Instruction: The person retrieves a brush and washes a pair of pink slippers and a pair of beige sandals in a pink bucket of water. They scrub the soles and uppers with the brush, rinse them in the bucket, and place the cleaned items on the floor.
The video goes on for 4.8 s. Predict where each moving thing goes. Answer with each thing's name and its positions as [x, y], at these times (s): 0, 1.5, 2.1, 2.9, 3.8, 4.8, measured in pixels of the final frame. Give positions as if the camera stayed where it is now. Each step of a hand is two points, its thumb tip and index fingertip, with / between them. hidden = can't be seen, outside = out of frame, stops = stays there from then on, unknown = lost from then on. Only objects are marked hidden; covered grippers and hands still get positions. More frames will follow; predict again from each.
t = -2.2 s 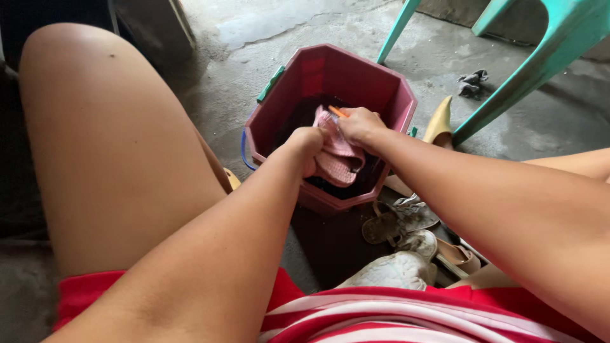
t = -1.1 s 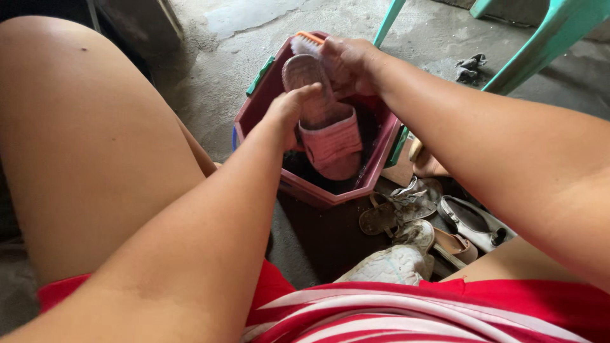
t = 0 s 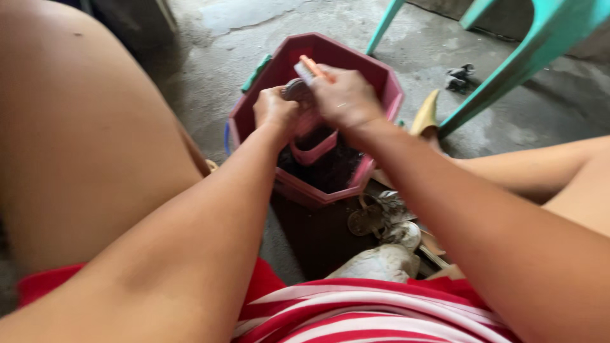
pink slide slipper: [311, 129] [294, 129] [304, 107] [312, 127] [307, 128] [302, 121]
orange scrub brush with white bristles: [311, 71] [304, 101] [310, 106] [318, 112] hidden [349, 115]
left hand: [299, 104]/[295, 94] [297, 129]/[297, 131] [294, 87]/[317, 111] [302, 112]/[325, 126] [298, 111]/[324, 122] [279, 99]/[307, 128]
right hand: [317, 79]/[316, 75] [310, 109]/[308, 94] [332, 123]/[330, 129] [316, 117]/[320, 122] [308, 114]/[312, 125] [345, 108]/[345, 117]

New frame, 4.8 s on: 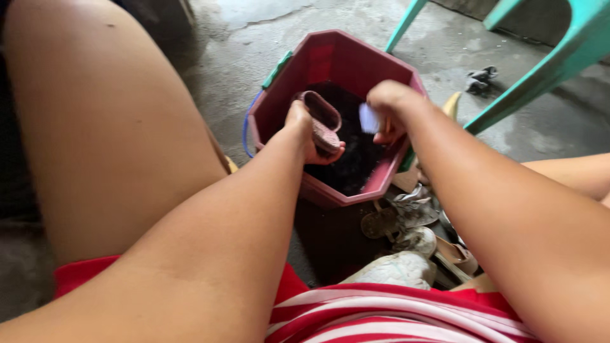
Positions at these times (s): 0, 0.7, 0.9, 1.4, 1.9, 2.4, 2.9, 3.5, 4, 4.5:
pink slide slipper: [322, 122] [320, 113] [335, 134] [330, 136] [335, 135] [332, 140] [333, 140] [315, 115] [303, 114] [331, 123]
orange scrub brush with white bristles: [370, 118] [325, 124] [339, 113] [343, 116] [346, 118] hidden hidden [351, 102] [348, 145] [351, 140]
left hand: [301, 99]/[326, 129] [311, 115]/[336, 121] [325, 117]/[350, 127] [326, 117]/[347, 136] [324, 118]/[351, 132] [323, 114]/[346, 141] [330, 123]/[347, 143] [314, 117]/[320, 132] [308, 131]/[320, 131] [340, 134]/[344, 143]
right hand: [366, 111]/[365, 119] [328, 127]/[323, 118] [330, 111]/[328, 102] [329, 110]/[323, 112] [341, 120]/[339, 123] [335, 120]/[340, 127] [338, 121]/[345, 131] [350, 95]/[350, 103] [343, 121]/[336, 128] [343, 85]/[336, 98]

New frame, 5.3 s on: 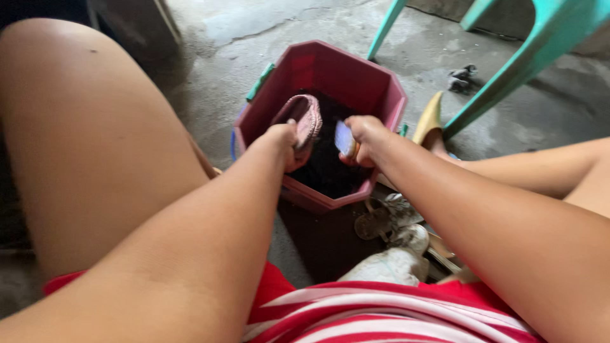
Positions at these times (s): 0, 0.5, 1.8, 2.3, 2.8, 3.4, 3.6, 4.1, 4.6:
pink slide slipper: [303, 122] [321, 139] [314, 140] [321, 139] [331, 141] [336, 137] [349, 153] [356, 148] [361, 147]
orange scrub brush with white bristles: [345, 139] [328, 127] [342, 158] [346, 130] [347, 145] [352, 98] [356, 92] [371, 88] [371, 88]
left hand: [295, 121]/[307, 132] [313, 128]/[299, 130] [315, 128]/[310, 130] [329, 131]/[332, 126] [336, 102]/[317, 95] [297, 122]/[295, 120] [288, 129]/[286, 124] [299, 137]/[300, 141] [307, 140]/[304, 145]
right hand: [346, 123]/[340, 136] [323, 130]/[319, 125] [336, 135]/[333, 144] [338, 110]/[334, 124] [342, 103]/[327, 124] [347, 128]/[348, 112] [353, 128]/[355, 118] [371, 120]/[363, 111] [378, 107]/[370, 101]

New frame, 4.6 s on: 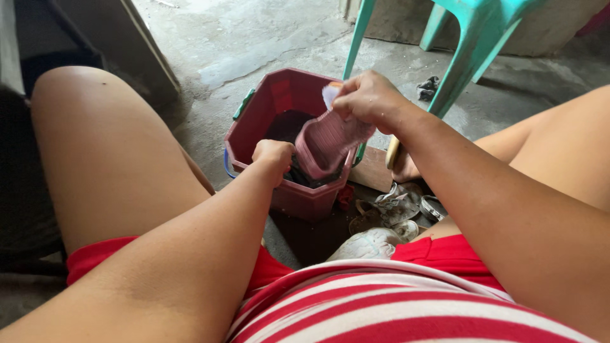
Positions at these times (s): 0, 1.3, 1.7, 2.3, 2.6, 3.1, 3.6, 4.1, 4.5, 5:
pink slide slipper: [331, 141] [326, 129] [336, 117] [322, 92] [348, 54] [353, 76] [331, 78] stops
orange scrub brush with white bristles: [332, 93] [345, 103] [359, 91] [376, 86] [384, 83] [376, 92] [361, 68] [317, 121] [313, 136] [318, 138]
left hand: [291, 150]/[290, 155] [285, 138]/[282, 142] [309, 135]/[311, 135] [316, 113]/[328, 129] [338, 142]/[338, 147] [324, 144]/[325, 148] [324, 110]/[334, 124] [311, 111]/[317, 119] [309, 126]/[306, 136] [314, 128]/[312, 135]
right hand: [339, 107]/[333, 104] [349, 122]/[348, 103] [357, 110]/[359, 99] [346, 88]/[352, 84] [378, 51]/[376, 61] [371, 73]/[370, 83] [372, 64]/[383, 43] [358, 171]/[368, 162] [373, 221]/[390, 206] [386, 203]/[401, 198]

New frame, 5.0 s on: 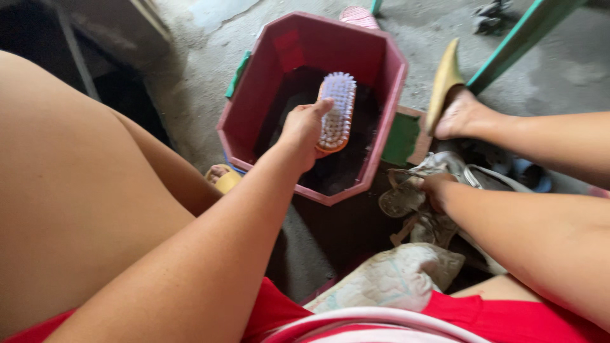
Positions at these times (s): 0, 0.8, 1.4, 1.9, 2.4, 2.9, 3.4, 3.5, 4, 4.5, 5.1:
orange scrub brush with white bristles: [335, 112] [329, 111] [259, 99] [255, 79] [290, 104] [306, 126] hidden hidden hidden [308, 103] [292, 119]
beige sandal with decorated strap: [419, 186] [504, 47] [321, 92] [316, 117] hidden hidden hidden hidden hidden hidden hidden
beige sandal with pinkish thong strap: [427, 227] [453, 191] [339, 193] [349, 179] [346, 144] [326, 163] [320, 137] [319, 143] [309, 144] [307, 142] [295, 147]
left hand: [330, 101]/[328, 108] [328, 99]/[328, 107] [263, 103]/[255, 116] [230, 75]/[249, 99] [270, 93]/[280, 104] [300, 115]/[298, 130] [324, 142]/[326, 144] [320, 147]/[323, 150] [315, 145]/[324, 150] [284, 112]/[321, 114] [272, 112]/[322, 111]
right hand: [417, 178]/[435, 171] [500, 37]/[502, 19] [322, 85]/[324, 70] [323, 113]/[328, 117] [348, 61]/[343, 67] [321, 111]/[327, 121] [309, 125]/[335, 127] [310, 124]/[335, 133] [333, 124]/[343, 134] [308, 123]/[310, 92] [307, 136]/[292, 118]

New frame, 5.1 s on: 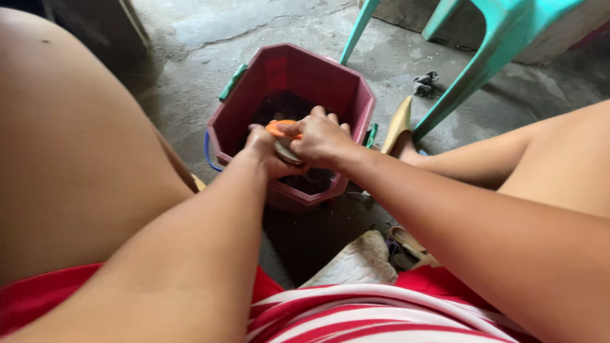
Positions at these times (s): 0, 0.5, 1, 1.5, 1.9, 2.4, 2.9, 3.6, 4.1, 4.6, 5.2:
orange scrub brush with white bristles: [283, 130] [288, 127] [304, 134] [300, 151] [292, 155] [295, 163] [301, 148] hidden hidden [285, 136] [329, 95]
beige sandal with pinkish thong strap: [288, 152] [289, 147] [288, 144] [287, 138] [285, 161] [275, 142] [286, 136] [295, 153] [286, 151] [285, 148] [298, 145]
left hand: [259, 125]/[304, 132] [266, 124]/[304, 121] [271, 127]/[298, 121] [266, 127]/[293, 128] [284, 153]/[298, 158] [281, 149]/[300, 154] [287, 136]/[307, 138] [282, 141]/[302, 150] [272, 142]/[298, 148] [286, 134]/[302, 137] [285, 136]/[306, 143]
right hand: [295, 146]/[282, 130] [298, 150]/[283, 129] [320, 153]/[294, 131] [309, 160]/[289, 146] [304, 167]/[308, 157] [299, 164]/[295, 170] [301, 150]/[293, 142] [295, 160]/[299, 167] [318, 150]/[315, 162] [296, 138]/[285, 133] [320, 89]/[322, 92]

